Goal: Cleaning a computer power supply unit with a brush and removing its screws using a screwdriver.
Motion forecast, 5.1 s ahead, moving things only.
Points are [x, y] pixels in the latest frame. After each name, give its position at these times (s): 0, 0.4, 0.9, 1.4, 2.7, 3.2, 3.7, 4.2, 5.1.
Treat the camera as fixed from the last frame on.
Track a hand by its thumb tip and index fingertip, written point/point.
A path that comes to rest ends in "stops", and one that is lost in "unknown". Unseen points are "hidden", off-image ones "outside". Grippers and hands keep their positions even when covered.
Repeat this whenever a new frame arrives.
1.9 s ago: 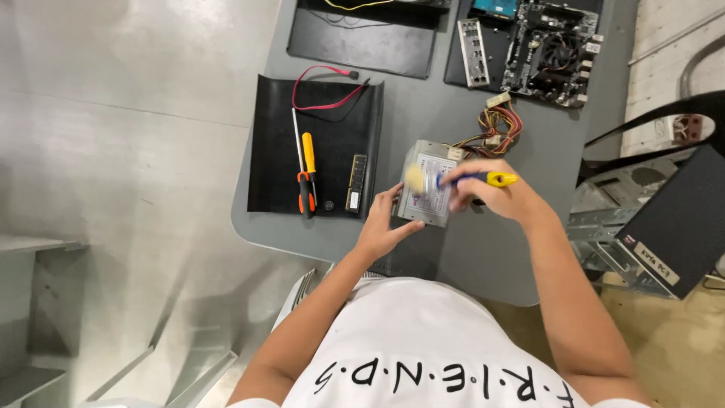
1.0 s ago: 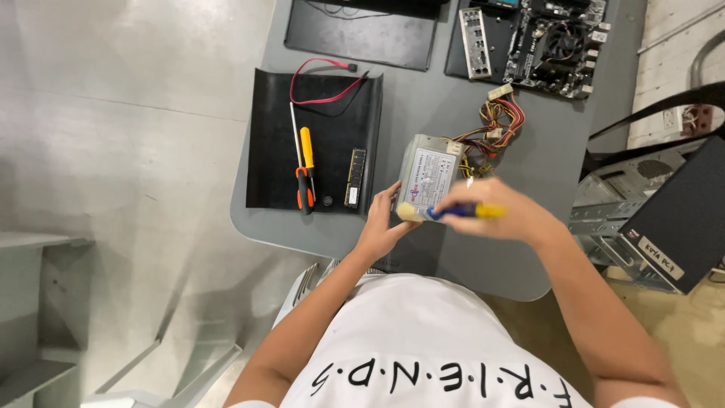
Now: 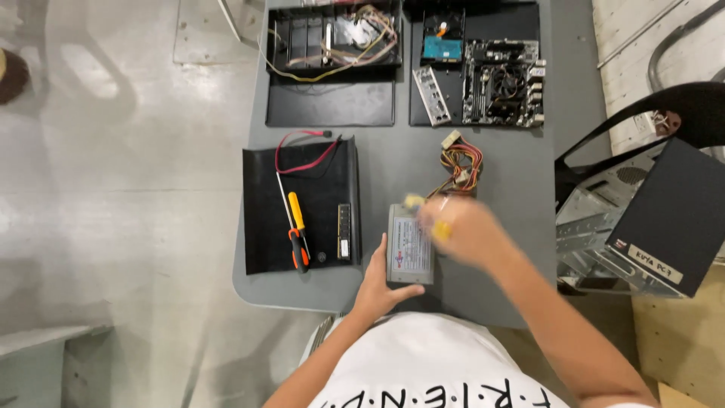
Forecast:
grey power supply unit with cables: [410, 244] [410, 246] [412, 244] [407, 248] [404, 253] [407, 250] [410, 242] [408, 251] [432, 264]
blue and yellow paintbrush: [429, 218] [425, 270] [429, 291] [444, 231] [438, 206] [409, 252] [396, 280] [458, 211] [516, 242]
left hand: [423, 290]/[381, 233] [418, 303]/[383, 239] [395, 243]/[385, 218] [391, 242]/[381, 217] [381, 240]/[382, 218] [387, 242]/[387, 220] [365, 247]/[378, 236] [398, 257]/[386, 235] [412, 266]/[393, 226]
right hand: [426, 229]/[424, 218] [420, 275]/[416, 278] [434, 309]/[430, 308] [442, 240]/[441, 238] [435, 218]/[430, 213] [405, 256]/[399, 259] [395, 293]/[390, 294] [451, 219]/[446, 216] [508, 239]/[505, 236]

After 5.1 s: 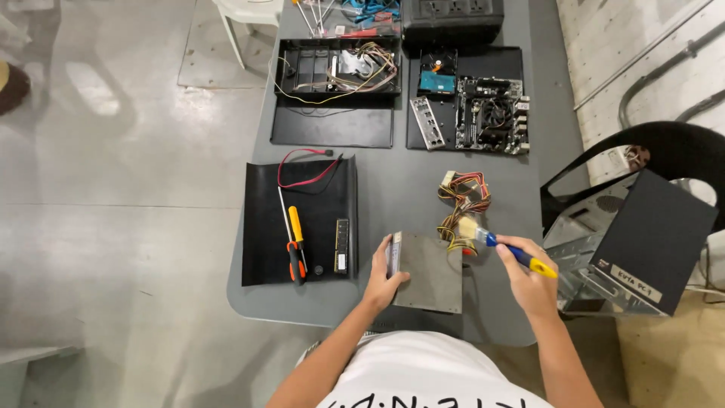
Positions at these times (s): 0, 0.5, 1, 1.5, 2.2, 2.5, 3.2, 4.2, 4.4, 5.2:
grey power supply unit with cables: [427, 273] [415, 280] [410, 273] [408, 276] [415, 277] [418, 277] [417, 276] [418, 276] [423, 276] [401, 295]
blue and yellow paintbrush: [506, 247] [416, 248] [389, 311] [417, 268] [438, 258] [428, 312] [458, 330] [472, 300] [481, 291] [423, 318]
left hand: [407, 275]/[390, 236] [391, 281]/[379, 245] [388, 312]/[374, 258] [401, 315]/[382, 260] [410, 314]/[398, 261] [405, 314]/[398, 261] [408, 314]/[399, 261] [397, 284]/[379, 261] [398, 279]/[387, 264] [371, 297]/[377, 272]
right hand: [499, 244]/[496, 242] [413, 253]/[412, 248] [386, 318]/[386, 318] [426, 286]/[416, 278] [435, 269]/[433, 265] [427, 321]/[423, 320] [466, 347]/[455, 342] [460, 299]/[455, 285] [472, 297]/[464, 280] [409, 314]/[402, 302]

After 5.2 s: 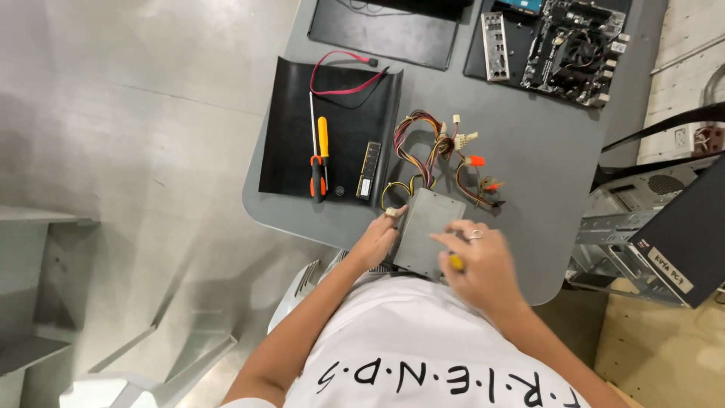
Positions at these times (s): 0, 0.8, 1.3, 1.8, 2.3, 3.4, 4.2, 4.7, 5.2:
grey power supply unit with cables: [428, 232] [433, 231] [440, 224] [440, 224] [442, 223] [476, 231] [464, 211] [456, 216] [454, 218]
blue and yellow paintbrush: [455, 260] [455, 219] [499, 204] [458, 298] [512, 200] [601, 258] [486, 228] [494, 239] [484, 241]
left hand: [396, 228]/[406, 205] [428, 274]/[412, 207] [432, 269]/[416, 202] [431, 268]/[414, 206] [444, 281]/[416, 206] [457, 263]/[455, 206] [441, 249]/[424, 197] [431, 253]/[419, 202] [428, 257]/[417, 202]
right hand: [441, 253]/[435, 240] [453, 232]/[445, 216] [495, 211]/[488, 207] [451, 308]/[448, 302] [501, 205]/[499, 196] [603, 250]/[586, 243] [483, 223]/[473, 221] [480, 233]/[475, 234] [475, 250]/[476, 246]

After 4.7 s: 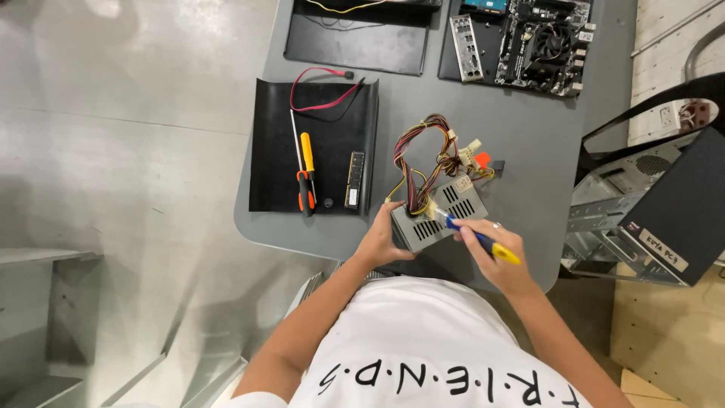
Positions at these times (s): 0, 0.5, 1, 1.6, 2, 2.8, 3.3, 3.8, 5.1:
grey power supply unit with cables: [438, 214] [438, 216] [435, 212] [436, 212] [438, 211] [434, 213] [454, 219] [471, 217] [429, 209]
blue and yellow paintbrush: [471, 233] [465, 237] [527, 222] [507, 227] [432, 264] [496, 219] [551, 209] [585, 219] [446, 219]
left hand: [418, 253]/[401, 204] [416, 258]/[401, 205] [420, 257]/[400, 206] [421, 254]/[399, 206] [418, 256]/[398, 203] [419, 253]/[399, 204] [436, 213]/[398, 196] [416, 193]/[452, 225] [382, 209]/[418, 233]
right hand: [458, 230]/[453, 231] [456, 247]/[457, 242] [525, 219]/[519, 220] [500, 225]/[499, 231] [426, 271]/[428, 270] [490, 219]/[485, 213] [556, 208]/[545, 205] [603, 219]/[589, 207] [442, 230]/[442, 227]

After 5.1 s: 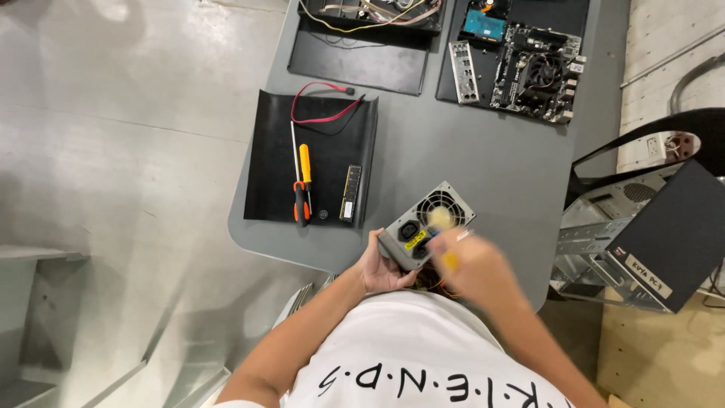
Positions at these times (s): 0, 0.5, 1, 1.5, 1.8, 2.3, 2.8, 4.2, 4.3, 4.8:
grey power supply unit with cables: [426, 227] [423, 231] [423, 231] [420, 231] [425, 229] [421, 232] [420, 230] [416, 222] [412, 219] [427, 236]
blue and yellow paintbrush: [444, 238] [447, 230] [458, 245] [461, 225] [429, 253] [444, 238] [498, 232] [547, 219] [561, 228] [538, 250]
right hand: [439, 248]/[439, 246] [440, 225]/[439, 239] [454, 249]/[450, 245] [453, 233]/[451, 226] [422, 257]/[416, 255] [433, 251]/[433, 247] [491, 229]/[488, 232] [552, 214]/[544, 216] [575, 227]/[565, 230] [555, 224]/[545, 241]

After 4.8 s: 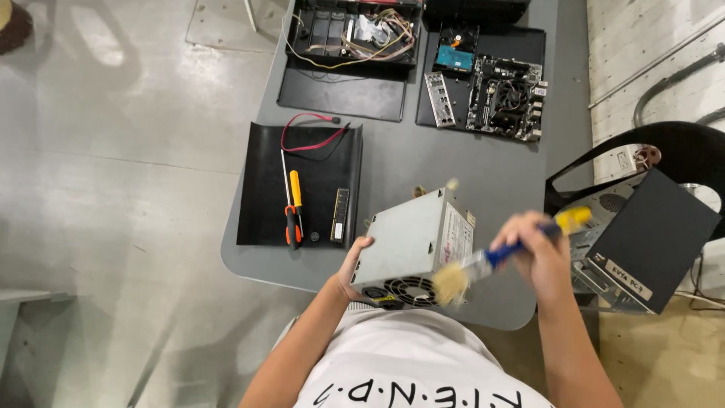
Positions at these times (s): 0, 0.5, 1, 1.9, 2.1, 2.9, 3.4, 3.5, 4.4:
grey power supply unit with cables: [415, 249] [423, 240] [458, 257] [436, 250] [437, 247] [435, 258] [420, 244] [416, 244] [300, 235]
blue and yellow paintbrush: [512, 252] [517, 212] [528, 260] [455, 251] [470, 247] [499, 272] [473, 274] [470, 274] [320, 204]
left hand: [368, 238]/[398, 252] [386, 249]/[400, 250] [426, 259]/[402, 216] [415, 243]/[409, 240] [407, 243]/[406, 235] [396, 248]/[395, 250] [384, 235]/[371, 223] [384, 233]/[373, 221] [325, 332]/[350, 289]
right hand: [525, 226]/[518, 243] [521, 211]/[517, 211] [500, 260]/[515, 247] [420, 284]/[440, 268] [438, 283]/[460, 266] [459, 294]/[495, 278] [437, 293]/[463, 282] [436, 293]/[461, 283] [327, 229]/[315, 217]

